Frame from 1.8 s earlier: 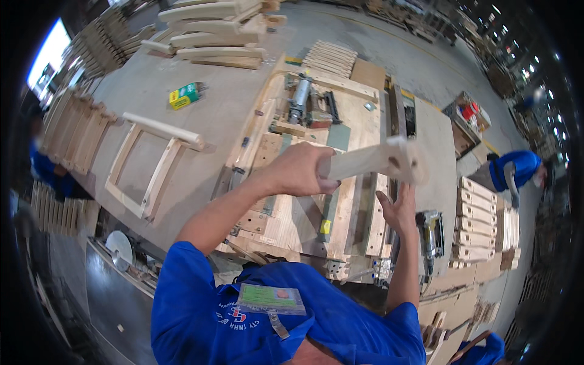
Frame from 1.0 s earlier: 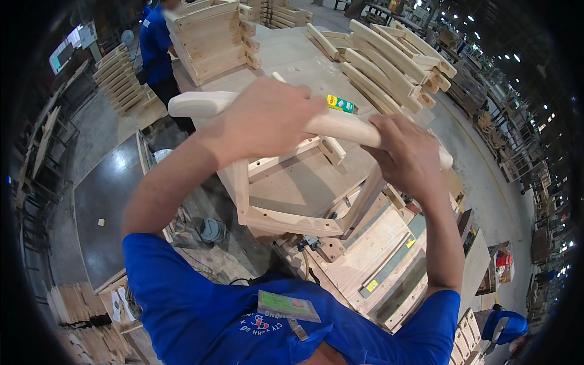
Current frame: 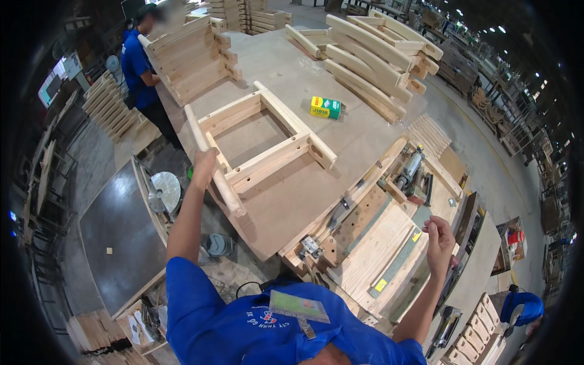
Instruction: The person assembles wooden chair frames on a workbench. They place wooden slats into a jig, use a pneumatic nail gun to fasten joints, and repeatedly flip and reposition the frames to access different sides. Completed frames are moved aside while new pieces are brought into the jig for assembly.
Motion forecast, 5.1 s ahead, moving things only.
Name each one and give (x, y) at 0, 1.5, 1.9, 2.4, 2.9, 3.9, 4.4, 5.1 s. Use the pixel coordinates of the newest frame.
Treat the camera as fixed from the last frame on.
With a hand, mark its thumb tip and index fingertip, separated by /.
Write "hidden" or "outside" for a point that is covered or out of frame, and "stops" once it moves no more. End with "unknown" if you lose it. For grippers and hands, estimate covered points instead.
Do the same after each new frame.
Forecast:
wooden chair side frame: (255, 146) (254, 160) stops
wooden chair side frame: hidden outside outside outside (426, 347) (393, 248) (400, 249) (400, 251)
left hand: (218, 149)/(215, 149) (259, 188)/(240, 167) (317, 204)/(320, 163) (360, 234)/(365, 217) (388, 337)/(407, 329) (362, 272)/(362, 266) (360, 272)/(365, 265) (379, 273)/(382, 267)
right hand: (431, 224)/(430, 218) (371, 337)/(376, 331) outside outside outside (406, 261)/(415, 265) (365, 283)/(376, 271) (402, 333)/(419, 330)

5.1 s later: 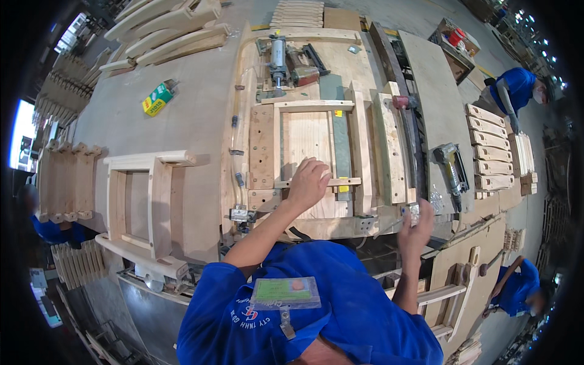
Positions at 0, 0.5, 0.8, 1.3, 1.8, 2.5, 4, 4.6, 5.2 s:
red-headed mallet: (407, 120) (407, 120) (407, 120) (397, 118) (381, 71) (315, 48) (305, 165) (364, 116) (380, 119)
left hand: (329, 176)/(327, 168) (327, 162)/(327, 160) (329, 162)/(329, 163) (329, 161)/(327, 163) (331, 166)/(328, 165) (330, 165)/(327, 164) (309, 225)/(309, 224) (316, 204)/(314, 200) (326, 203)/(324, 199)
right hand: (407, 213)/(422, 198) (421, 191)/(436, 178) (422, 210)/(434, 198) (394, 154)/(402, 143) (389, 120)/(384, 128) (318, 97)/(319, 105) (322, 195)/(329, 198) (374, 146)/(378, 146) (412, 204)/(414, 194)

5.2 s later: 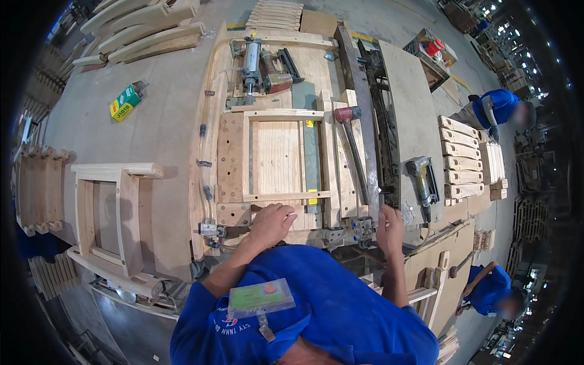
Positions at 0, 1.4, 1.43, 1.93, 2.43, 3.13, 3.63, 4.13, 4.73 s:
pneumatic nail gun: (422, 182) (418, 177) (419, 177) (411, 210) (350, 210) (348, 144) (340, 121) (317, 114) (268, 108)
left hand: (295, 217)/(292, 212) (267, 210)/(265, 205) (271, 210)/(270, 206) (327, 224)/(324, 224) (347, 221)/(341, 223) (341, 163)/(338, 168) (338, 140)/(334, 147) (322, 131)/(320, 135) (282, 119)/(283, 118)
right hand: (381, 215)/(384, 205) (419, 181)/(430, 161) (419, 181)/(430, 161) (403, 204)/(404, 207) (341, 210)/(345, 210) (339, 141)/(341, 144) (331, 117)/(333, 121) (309, 118)/(313, 120) (269, 116)/(266, 104)

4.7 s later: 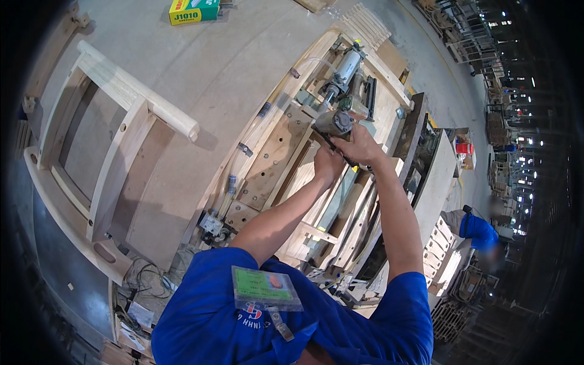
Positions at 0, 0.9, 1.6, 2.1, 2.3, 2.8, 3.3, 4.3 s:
pneumatic nail gun: (336, 132) (300, 211) (296, 207) (317, 220) (383, 252) (401, 265) (398, 270) (398, 270)
left hand: (336, 148)/(336, 145) (307, 226)/(313, 227) (308, 221)/(313, 223) (302, 233)/(305, 234) (253, 224)/(254, 217) (282, 238)/(280, 225) (299, 229)/(300, 218) (302, 231)/(302, 217)
right hand: (334, 142)/(336, 126) (296, 226)/(295, 211) (292, 223)/(289, 208) (313, 235)/(316, 217) (377, 259)/(377, 255) (398, 265)/(415, 255) (337, 291)/(336, 287) (343, 212)/(356, 201)

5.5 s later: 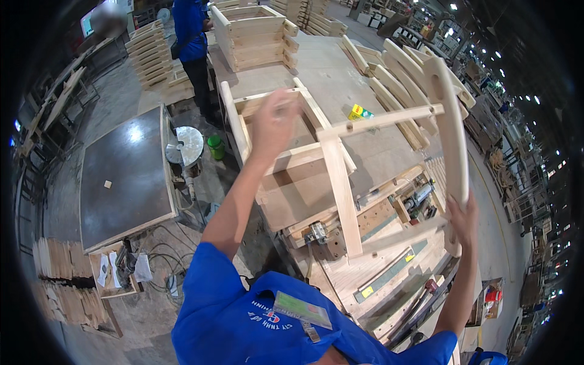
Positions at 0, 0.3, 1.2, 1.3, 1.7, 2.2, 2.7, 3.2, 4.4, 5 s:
wooden chair side frame: (397, 173) (329, 121) (288, 119) (289, 114) (306, 130) stops
wooden chair side frame: outside outside outside outside outside outside outside outside (432, 291) (430, 267)
left hand: (304, 108)/(297, 97) (237, 136)/(238, 133) (239, 142)/(243, 138) (237, 141)/(237, 137) (322, 178)/(326, 167) (339, 347)/(343, 346) (317, 355)/(325, 353) (324, 345)/(330, 342) (427, 259)/(427, 250) (421, 236)/(418, 233)
right hand: (451, 200)/(457, 192) (379, 138)/(385, 129) (336, 124)/(349, 115) (345, 129)/(358, 116) (366, 299)/(371, 290) outside outside outside (444, 327)/(449, 326) (458, 312)/(447, 299)

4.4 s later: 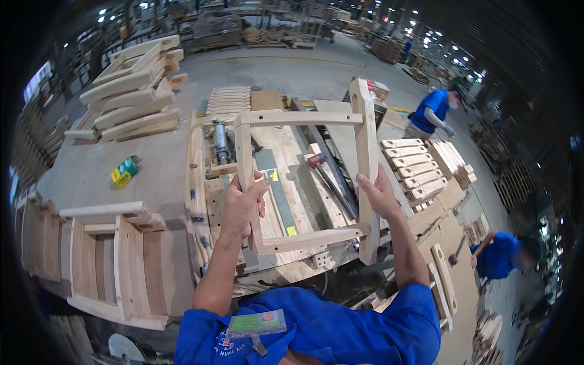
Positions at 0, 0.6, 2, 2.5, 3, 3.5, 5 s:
wooden chair side frame: (310, 178) (286, 163) (270, 199) (275, 182) (308, 162) (279, 175) (265, 203)
left hand: (266, 182)/(259, 177) (243, 176)/(239, 177) (278, 241)/(275, 226) (278, 230)/(277, 218) (278, 177)/(280, 150) (285, 197)/(277, 178) (270, 245)/(266, 238)
right hand: (358, 175)/(361, 165) (351, 148)/(331, 156) (304, 201)/(306, 183) (313, 187)/(315, 167) (326, 177)/(325, 163) (312, 177)/(318, 173) (285, 234)/(284, 217)

